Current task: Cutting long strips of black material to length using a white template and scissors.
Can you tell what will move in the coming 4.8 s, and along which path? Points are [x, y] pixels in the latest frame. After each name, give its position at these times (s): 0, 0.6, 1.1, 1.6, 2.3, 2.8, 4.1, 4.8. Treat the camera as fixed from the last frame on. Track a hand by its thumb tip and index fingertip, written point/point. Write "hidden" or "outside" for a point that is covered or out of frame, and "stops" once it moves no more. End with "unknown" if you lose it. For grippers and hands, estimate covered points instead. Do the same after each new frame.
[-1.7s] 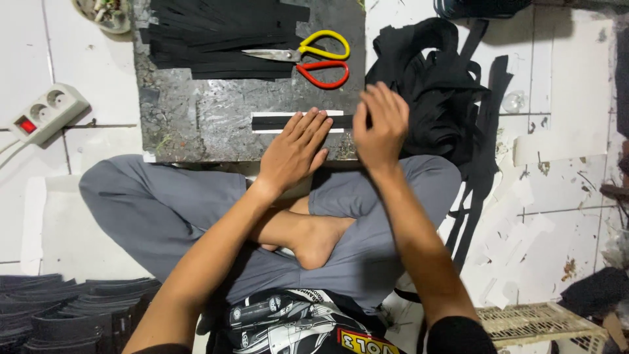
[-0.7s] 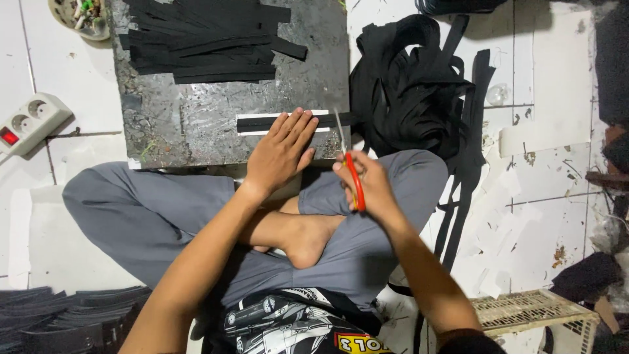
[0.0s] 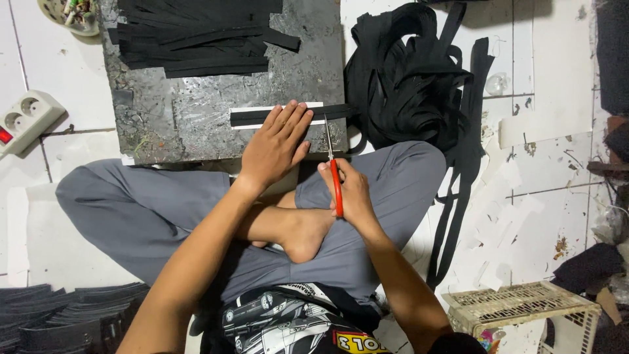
scissors with red and yellow handles: [332, 163] [315, 165] [258, 167] [248, 158] [248, 155] [247, 155] [242, 155] [270, 137]
long black strip: [329, 112] [308, 105] [275, 112] [263, 113] [266, 113] [270, 119] [277, 119] [280, 125]
short black strip piece: hidden hidden hidden hidden hidden hidden [206, 126] [173, 100]
left hand: [308, 142]/[308, 110] [285, 119]/[276, 80] [229, 108]/[226, 114] [225, 115]/[225, 116] [228, 120]/[228, 121] [228, 118]/[228, 120] [230, 120]/[231, 122] [183, 93]/[190, 98]
right hand: [320, 164]/[322, 170] [302, 172]/[306, 169] [248, 175]/[248, 172] [239, 165]/[241, 160] [237, 159]/[243, 160] [239, 158]/[242, 162] [233, 154]/[236, 164] [261, 152]/[265, 138]

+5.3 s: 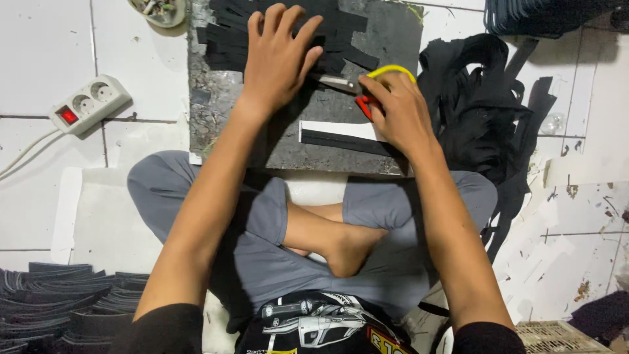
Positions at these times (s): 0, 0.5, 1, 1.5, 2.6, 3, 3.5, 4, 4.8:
long black strip: [354, 144] [356, 146] [363, 137] [358, 138] [359, 137] [361, 137] [361, 137] [362, 136] [378, 137]
short black strip piece: [278, 67] [289, 83] [289, 83] [289, 83] hidden hidden hidden hidden hidden
left hand: [317, 49]/[315, 30] [325, 171]/[327, 139] [339, 177]/[337, 142] [340, 174]/[335, 139] [340, 173]/[334, 138] [338, 173]/[334, 139] [338, 173]/[334, 138] [339, 173]/[335, 138] [368, 170]/[366, 133]
right hand: [374, 105]/[362, 79] [345, 177]/[358, 148] [356, 170]/[365, 138] [347, 171]/[356, 140] [373, 161]/[385, 135] [378, 158]/[393, 133] stops

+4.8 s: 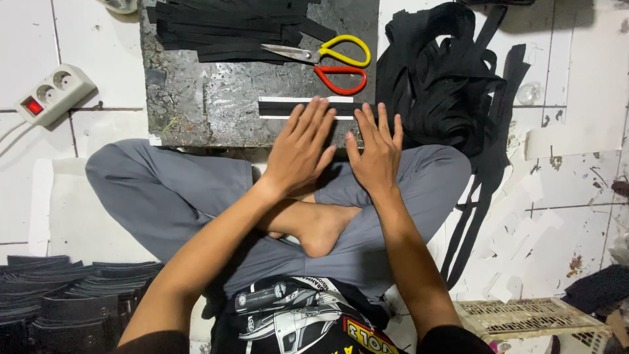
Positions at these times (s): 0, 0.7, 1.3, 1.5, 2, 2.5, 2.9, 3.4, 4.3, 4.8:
scissors with red and yellow handles: [318, 59] [318, 59] [319, 57] [338, 57] [366, 167] [357, 161] [356, 160] [355, 160] [287, 151] [278, 143]
long black strip: [339, 109] [355, 109] [327, 107] [328, 108] [358, 109] [354, 111] [353, 111] [351, 110] [304, 89] [292, 85]
left hand: [334, 145]/[327, 106] [343, 138]/[342, 107] [341, 137]/[341, 105] [340, 136]/[342, 106] [339, 135]/[341, 107] [338, 136]/[341, 108] [338, 136]/[340, 108] [338, 136]/[340, 107] [263, 96]/[259, 101] [255, 99]/[257, 102]
right hand: [350, 134]/[357, 112] [352, 133]/[359, 112] [346, 69]/[328, 39] [356, 76]/[347, 41] [359, 170]/[354, 170] [347, 161]/[345, 164] [346, 162]/[345, 164] [346, 161]/[344, 164] [284, 156]/[280, 152] [279, 146]/[274, 145]

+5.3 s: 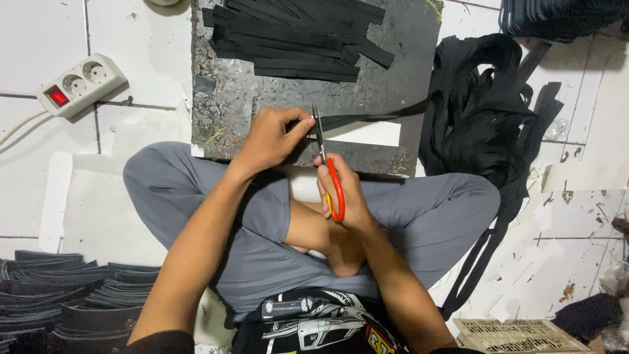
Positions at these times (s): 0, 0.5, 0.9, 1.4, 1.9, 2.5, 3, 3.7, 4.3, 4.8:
scissors with red and yellow handles: [325, 164] [328, 166] [354, 160] [386, 79] [384, 58] stops
long black strip: [369, 118] [373, 113] [373, 113] [373, 113] [373, 113] [373, 113] [371, 121] [377, 134] [359, 143] [415, 148]
short black strip piece: hidden [287, 123] [274, 73] [313, 94] [305, 88] [305, 77] [296, 72] stops
left hand: [311, 122]/[308, 123] [307, 119]/[305, 119] [307, 49]/[296, 51] [307, 74]/[307, 56] [303, 93]/[301, 85] [280, 66]/[285, 43] [340, 117]/[340, 104] [262, 115]/[264, 108] [402, 147]/[401, 132] [385, 165]/[389, 135]
right hand: [321, 167]/[314, 164] [323, 175]/[318, 167] [345, 173]/[352, 155] [388, 95]/[396, 62] [331, 90]/[330, 71] [352, 77]/[359, 65] [374, 129]/[377, 120] [428, 141]/[426, 123] [407, 140]/[413, 115] [426, 154]/[452, 112]

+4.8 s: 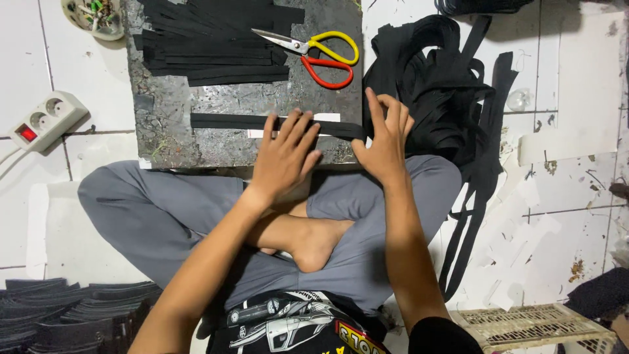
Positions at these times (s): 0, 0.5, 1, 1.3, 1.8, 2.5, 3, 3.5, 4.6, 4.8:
long black strip: [322, 128] [324, 125] [312, 126] [309, 124] [312, 125] [312, 126] [313, 127] [314, 126] [337, 125] [339, 125]
left hand: [319, 153]/[315, 123] [321, 161]/[313, 122] [319, 163]/[317, 127] [311, 163]/[299, 127] [314, 164]/[307, 129] [311, 161]/[304, 127] [311, 160]/[304, 127] [309, 160]/[302, 126] [329, 156]/[327, 122] [330, 156]/[327, 123]
right hand: [359, 136]/[367, 90] [330, 152]/[336, 124] [316, 155]/[325, 125] [321, 151]/[328, 123] [324, 147]/[332, 122] [328, 147]/[335, 121] [328, 147]/[335, 121] [337, 144]/[336, 122] [330, 70]/[323, 41] [336, 71]/[316, 35]

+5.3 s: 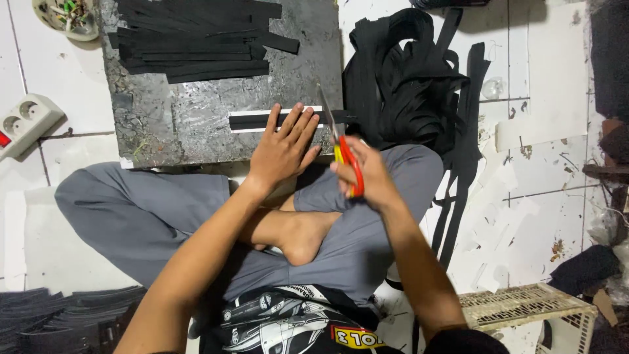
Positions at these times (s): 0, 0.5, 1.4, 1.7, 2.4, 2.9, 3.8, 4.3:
scissors with red and yellow handles: [339, 145] [333, 168] [328, 165] [308, 166] [257, 159] [253, 155] [251, 159] [272, 161]
long black strip: [334, 117] [328, 117] [328, 114] [311, 107] [284, 114] [281, 113] [292, 113] [292, 113]
short black strip piece: hidden hidden hidden hidden hidden hidden [216, 120] [105, 79]
left hand: [317, 147]/[314, 114] [316, 146]/[314, 114] [314, 145]/[312, 113] [283, 112]/[280, 93] [233, 113]/[233, 114] [232, 115]/[234, 116] [236, 113]/[237, 116] [156, 39]/[156, 44]
right hand: [332, 166]/[330, 143] [324, 173]/[324, 175] [317, 167]/[319, 173] [296, 173]/[299, 170] [252, 165]/[252, 161] [247, 159]/[250, 159] [241, 161]/[247, 167] [262, 169]/[268, 161]

